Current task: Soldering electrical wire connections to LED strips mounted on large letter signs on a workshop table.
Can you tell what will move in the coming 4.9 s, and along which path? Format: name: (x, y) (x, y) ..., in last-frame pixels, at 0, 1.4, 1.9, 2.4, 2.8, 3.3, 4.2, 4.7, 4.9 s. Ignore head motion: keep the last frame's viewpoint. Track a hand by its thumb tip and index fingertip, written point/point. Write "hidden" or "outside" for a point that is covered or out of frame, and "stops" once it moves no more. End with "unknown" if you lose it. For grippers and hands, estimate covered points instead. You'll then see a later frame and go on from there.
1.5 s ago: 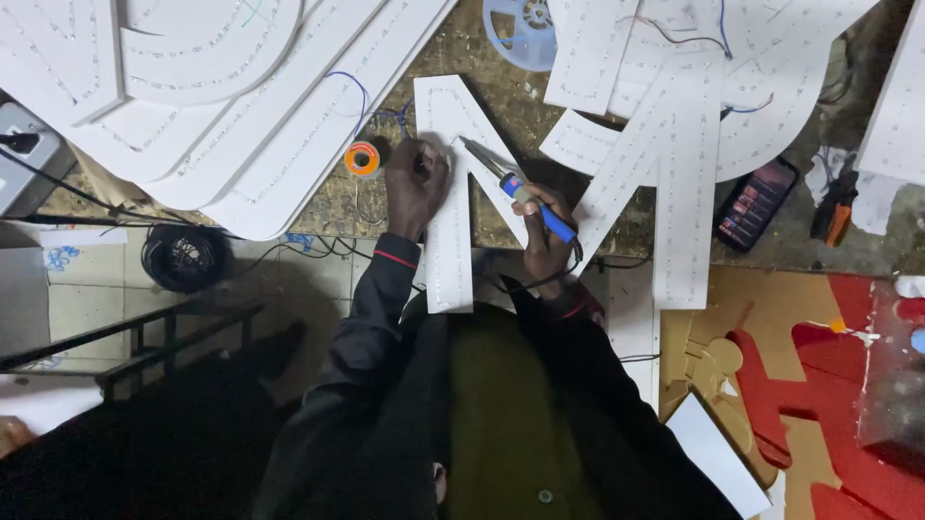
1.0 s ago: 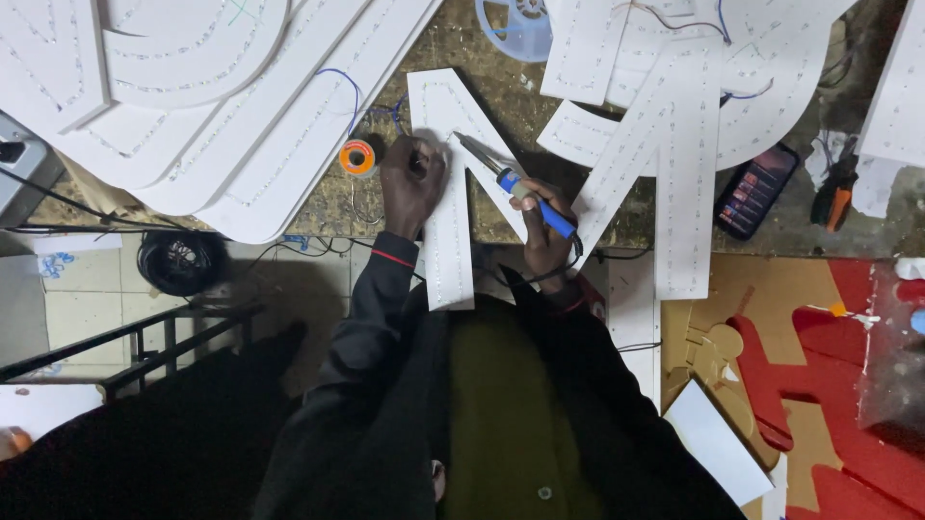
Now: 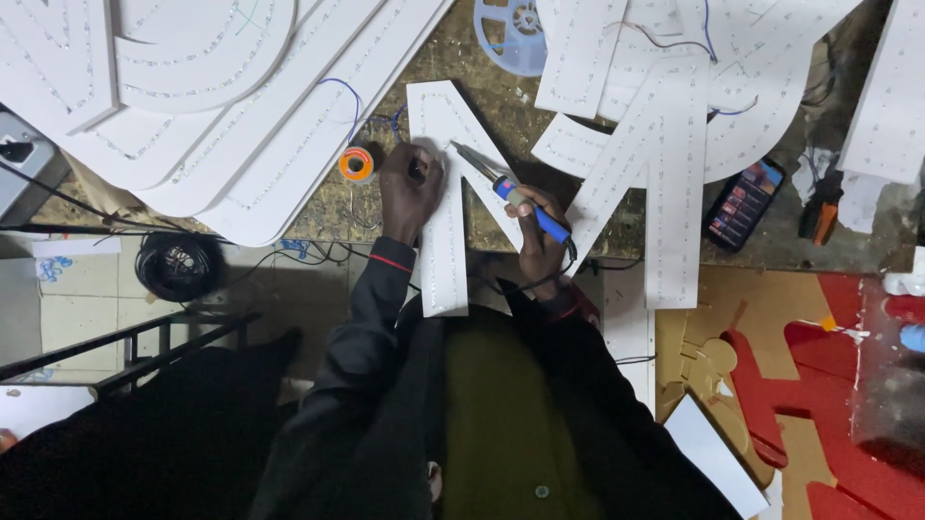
blue and grey soldering iron: (507, 189) (518, 158) (516, 159) (516, 158) (516, 158) (526, 161) (529, 162) (534, 181) (528, 180)
left hand: (435, 158)/(429, 162) (431, 155)/(428, 156) (432, 154)/(427, 156) (432, 154)/(428, 157) (433, 153)/(428, 153) (426, 153)/(423, 158) (316, 135)/(313, 146) (378, 145)/(370, 163) (390, 165)/(378, 164)
right hand: (526, 206)/(520, 190) (540, 155)/(528, 154) (538, 158)/(526, 157) (539, 157)/(527, 156) (539, 155)/(526, 153) (553, 162)/(538, 157) (577, 179)/(548, 161) (574, 202)/(554, 183) (569, 201)/(551, 184)

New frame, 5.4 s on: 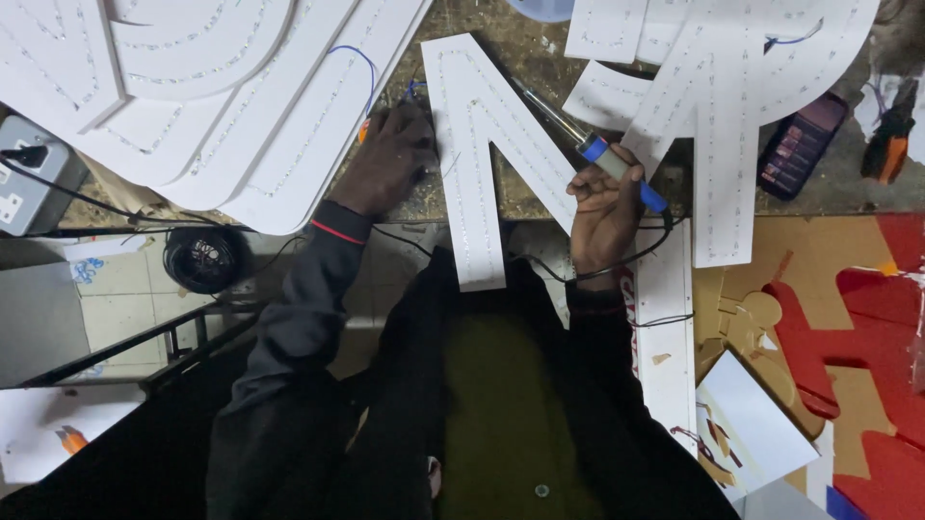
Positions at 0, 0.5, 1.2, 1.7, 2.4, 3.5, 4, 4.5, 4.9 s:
blue and grey soldering iron: (594, 149) (586, 151) (587, 153) (558, 152) (548, 157) (545, 157) (546, 154) (555, 151) (561, 150)
short blue wire: hidden (407, 100) (457, 105) (469, 110) (470, 114) (468, 114) (470, 111) hidden hidden
left hand: (427, 174)/(432, 170) (434, 171)/(439, 159) (454, 106)/(461, 102) (467, 114)/(469, 115) stops
right hand: (644, 174)/(613, 148) (635, 174)/(606, 151) (633, 177)/(608, 154) (590, 171)/(578, 154) (578, 176)/(568, 156) (573, 177)/(565, 158) (572, 172)/(565, 156) (582, 168)/(574, 153) (591, 169)/(581, 153)

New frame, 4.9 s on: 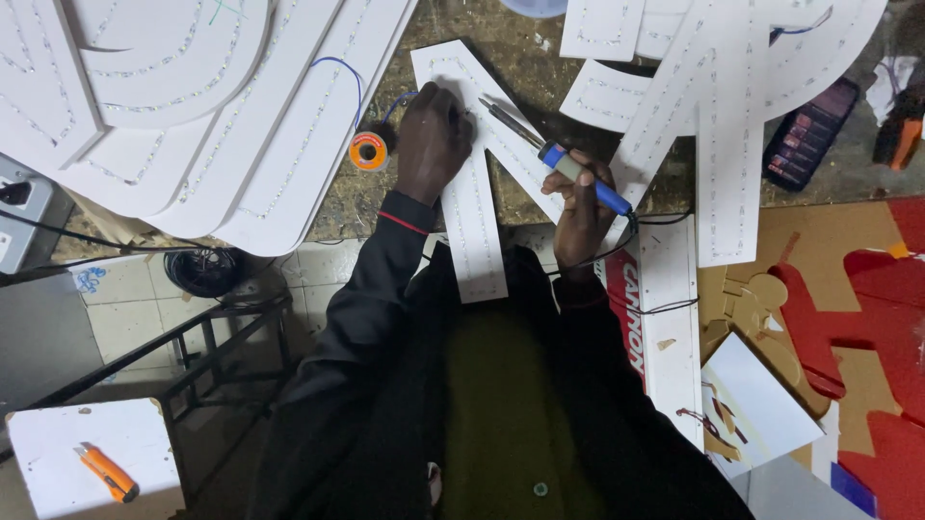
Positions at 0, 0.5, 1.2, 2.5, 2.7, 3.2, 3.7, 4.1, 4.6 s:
blue and grey soldering iron: (554, 155) (558, 156) (561, 154) (547, 152) (537, 153) (520, 159) (529, 223) (503, 279) (427, 208)
left hand: (459, 117)/(452, 119) (459, 117)/(454, 119) (463, 115)/(454, 116) (437, 146)/(433, 130) (422, 168)/(424, 156) (397, 205)/(398, 203) (492, 292)/(493, 286) (529, 308)/(517, 296) (429, 250)/(419, 238)
right hand: (586, 175)/(575, 156) (590, 175)/(577, 158) (596, 174)/(580, 156) (530, 196)/(523, 180) (517, 199)/(518, 183) (511, 196)/(500, 184) (525, 270)/(512, 255) (555, 311)/(524, 319) (527, 274)/(511, 246)

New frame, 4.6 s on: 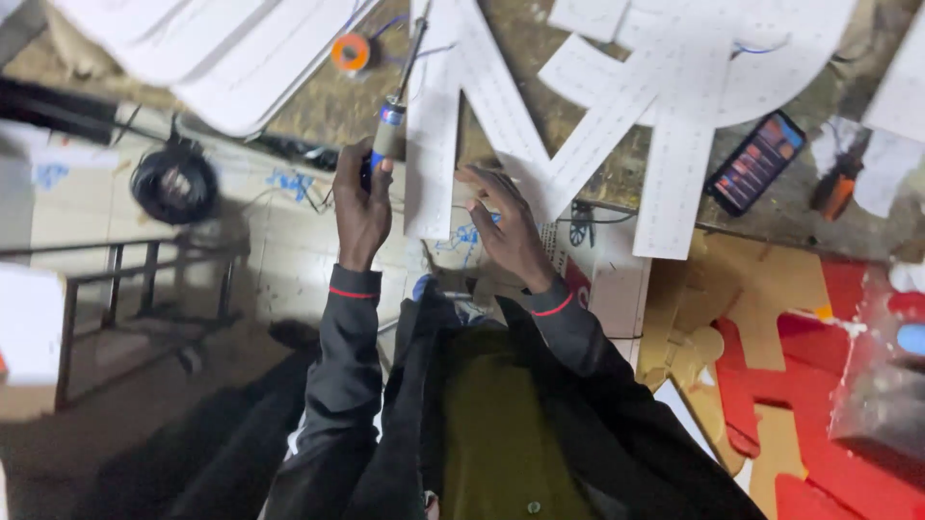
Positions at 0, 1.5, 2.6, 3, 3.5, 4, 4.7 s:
blue and grey soldering iron: (392, 116) (493, 7) (335, 238) (345, 270) (402, 260) (429, 254) (404, 247)
left hand: (383, 158)/(377, 146) (491, 70)/(474, 43) (391, 264)/(364, 255) (384, 280)/(379, 279) (422, 271)/(413, 271) (427, 288)/(423, 276) (406, 270)/(405, 269)
right hand: (470, 201)/(461, 166) (497, 153)/(502, 119) (388, 282)/(371, 255) (410, 288)/(404, 273) (451, 271)/(447, 267) (465, 270)/(462, 263) (453, 248)/(449, 244)

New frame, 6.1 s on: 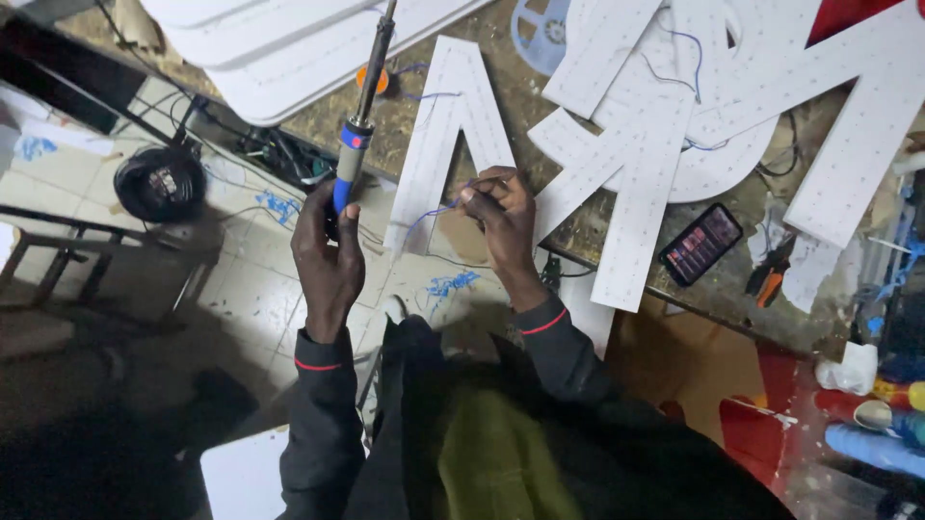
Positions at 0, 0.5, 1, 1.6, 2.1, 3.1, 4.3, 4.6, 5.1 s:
blue and grey soldering iron: (356, 137) outside outside outside outside (542, 149) (501, 151) stops
short blue wire: (428, 215) (474, 11) hidden hidden hidden (478, 9) stops
short thin brown wire: hidden hidden hidden (410, 74) (366, 22) (456, 100) stops
left hand: (351, 199)/(339, 178) (341, 3)/(347, 2) (398, 6)/outside (400, 10)/(412, 11) (382, 22)/(389, 33) (449, 94)/(453, 93) stops
right hand: (466, 189)/(480, 175) (507, 10)/(517, 11) (494, 30)/(500, 35) (388, 26)/(389, 13) (365, 32)/outside (542, 209)/(557, 196) (520, 171)/(518, 167) stops

